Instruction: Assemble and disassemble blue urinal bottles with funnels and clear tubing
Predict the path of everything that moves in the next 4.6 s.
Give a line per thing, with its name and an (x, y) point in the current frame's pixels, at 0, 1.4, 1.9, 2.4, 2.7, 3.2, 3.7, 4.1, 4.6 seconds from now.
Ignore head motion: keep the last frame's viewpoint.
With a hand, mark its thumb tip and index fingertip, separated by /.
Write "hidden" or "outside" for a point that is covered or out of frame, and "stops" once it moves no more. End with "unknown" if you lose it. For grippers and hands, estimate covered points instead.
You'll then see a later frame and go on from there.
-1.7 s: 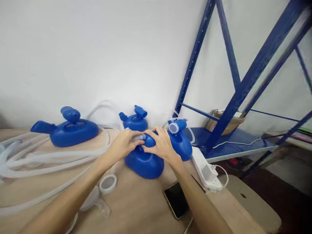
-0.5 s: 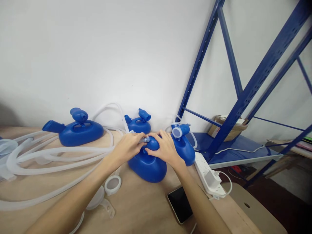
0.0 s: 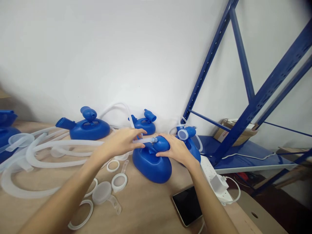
blue funnel with handle: (161, 144) (167, 136) (112, 124) (104, 138) (108, 133) (110, 131) (131, 134) (142, 144) (145, 158)
clear corrugated tube: (73, 144) (73, 162) (65, 160) (54, 160) (58, 159) (63, 160) (76, 159) (83, 157) (30, 148)
clear lid with strap: (119, 182) (119, 182) (119, 182) (119, 182) (116, 173) (136, 155) (150, 134) (163, 145) (167, 162)
left hand: (144, 144)/(147, 135) (158, 143)/(159, 130) (96, 121)/(98, 118) (96, 133)/(96, 132) (101, 130)/(102, 130) (95, 128)/(102, 122) (115, 131)/(121, 122) (128, 143)/(136, 130) (129, 178)/(144, 143)
right hand: (156, 154)/(157, 134) (162, 150)/(159, 140) (160, 158)/(152, 148) (125, 165)/(121, 158) (125, 165)/(128, 163) (132, 143)/(140, 139) (158, 120)/(151, 126) (169, 129)/(155, 123) (161, 173)/(153, 128)

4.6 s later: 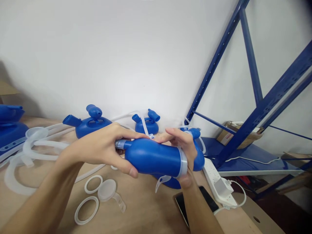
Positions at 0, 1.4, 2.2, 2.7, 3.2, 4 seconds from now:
blue urinal bottle: (172, 180) (172, 180) (172, 180) (172, 180) (172, 180) (168, 167)
blue funnel with handle: (154, 158) (150, 139) (136, 121) (144, 130) (145, 134) (154, 127)
clear corrugated tube: (46, 144) (55, 150) (38, 149) (42, 150) (50, 151) (68, 157)
clear lid with strap: (182, 163) (173, 131) (153, 103) (166, 121) (168, 128) (168, 118)
left hand: (138, 178)/(151, 143) (153, 156)/(152, 133) (141, 134)/(138, 122) (150, 145)/(147, 122) (149, 148)/(149, 125) (158, 138)/(150, 121)
right hand: (172, 174)/(162, 129) (191, 121)/(180, 114) (164, 131)/(160, 125) (165, 138)/(161, 137) (159, 145)/(162, 145) (170, 155)/(171, 146)

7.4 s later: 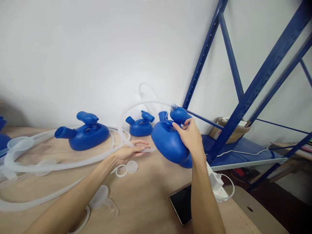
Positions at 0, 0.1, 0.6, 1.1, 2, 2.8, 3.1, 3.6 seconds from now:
blue urinal bottle: (169, 141) (173, 141) (163, 141) (159, 148) (160, 147) (162, 151) (162, 151) (160, 147)
blue funnel with handle: (180, 115) (185, 113) (173, 120) (164, 129) (168, 129) (166, 131) (166, 131) (164, 127)
clear corrugated tube: (129, 114) (124, 124) (126, 139) (123, 143) (128, 162) stops
blue urinal bottle: (141, 128) (141, 128) (141, 128) (141, 128) (141, 128) (143, 129) (129, 123) (98, 154)
blue funnel with handle: (148, 116) (148, 116) (148, 116) (148, 116) (148, 116) (151, 118) (142, 111) (133, 132)
left hand: (147, 147)/(147, 144) (148, 152)/(148, 147) (148, 154)/(142, 151) (144, 157)/(138, 159) (140, 147)/(140, 141) (135, 121)/(132, 119) (123, 112)/(117, 107) (72, 124)/(66, 116)
right hand: (174, 122)/(184, 125) (176, 121)/(189, 124) (166, 126)/(173, 129) (160, 136)/(166, 138) (162, 139)/(167, 140) (159, 142)/(168, 142) (159, 143)/(168, 141) (161, 137)/(165, 139)

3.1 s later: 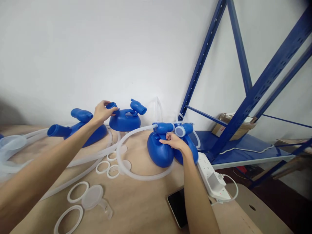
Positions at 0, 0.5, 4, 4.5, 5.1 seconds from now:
blue urinal bottle: (160, 150) (157, 146) (128, 144) stops
blue funnel with handle: (165, 128) (162, 125) (136, 133) stops
blue urinal bottle: (125, 120) (82, 156) (106, 207) stops
blue funnel with handle: (138, 107) (123, 130) (92, 188) (92, 189) (98, 187)
small white ring: (114, 172) (114, 172) hidden hidden (85, 151)
left hand: (118, 109)/(112, 103) (54, 122)/(50, 113) (109, 154)/(116, 148) unknown
right hand: (157, 141)/(167, 139) (159, 134)/(164, 137) (132, 186)/(124, 156) (132, 186)/(124, 155) (138, 180)/(127, 162)

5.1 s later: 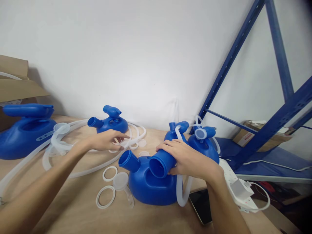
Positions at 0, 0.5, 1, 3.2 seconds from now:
blue funnel with handle: (163, 162) (165, 163) (171, 163) (159, 139)
clear corrugated tube: (181, 192) (182, 193) (176, 199) (188, 184)
small white ring: (117, 141) (126, 153) (128, 157) (137, 161)
left hand: (122, 149)/(129, 142) (125, 160)/(133, 148) (128, 167)/(138, 151) (137, 140)/(140, 138)
right hand: (167, 171)/(156, 154) (169, 172)/(158, 156) (161, 179)/(165, 148) (155, 148)/(156, 132)

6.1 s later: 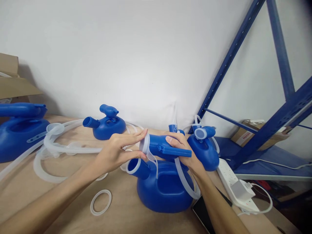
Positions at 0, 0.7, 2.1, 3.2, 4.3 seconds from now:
blue funnel with handle: (165, 146) (159, 151) (148, 137) (146, 138) (153, 155)
clear corrugated tube: (186, 183) (186, 188) (188, 192) (174, 138) (189, 184)
clear lid with strap: (145, 145) (132, 150) (132, 133) (127, 136) (144, 157)
left hand: (146, 158)/(150, 132) (130, 150)/(141, 135) (140, 140)/(145, 132) (142, 141)/(145, 135) unknown
right hand: (162, 135)/(157, 144) (158, 139)/(151, 151) (150, 144)/(143, 132) (152, 146)/(147, 141) (154, 154)/(149, 148)

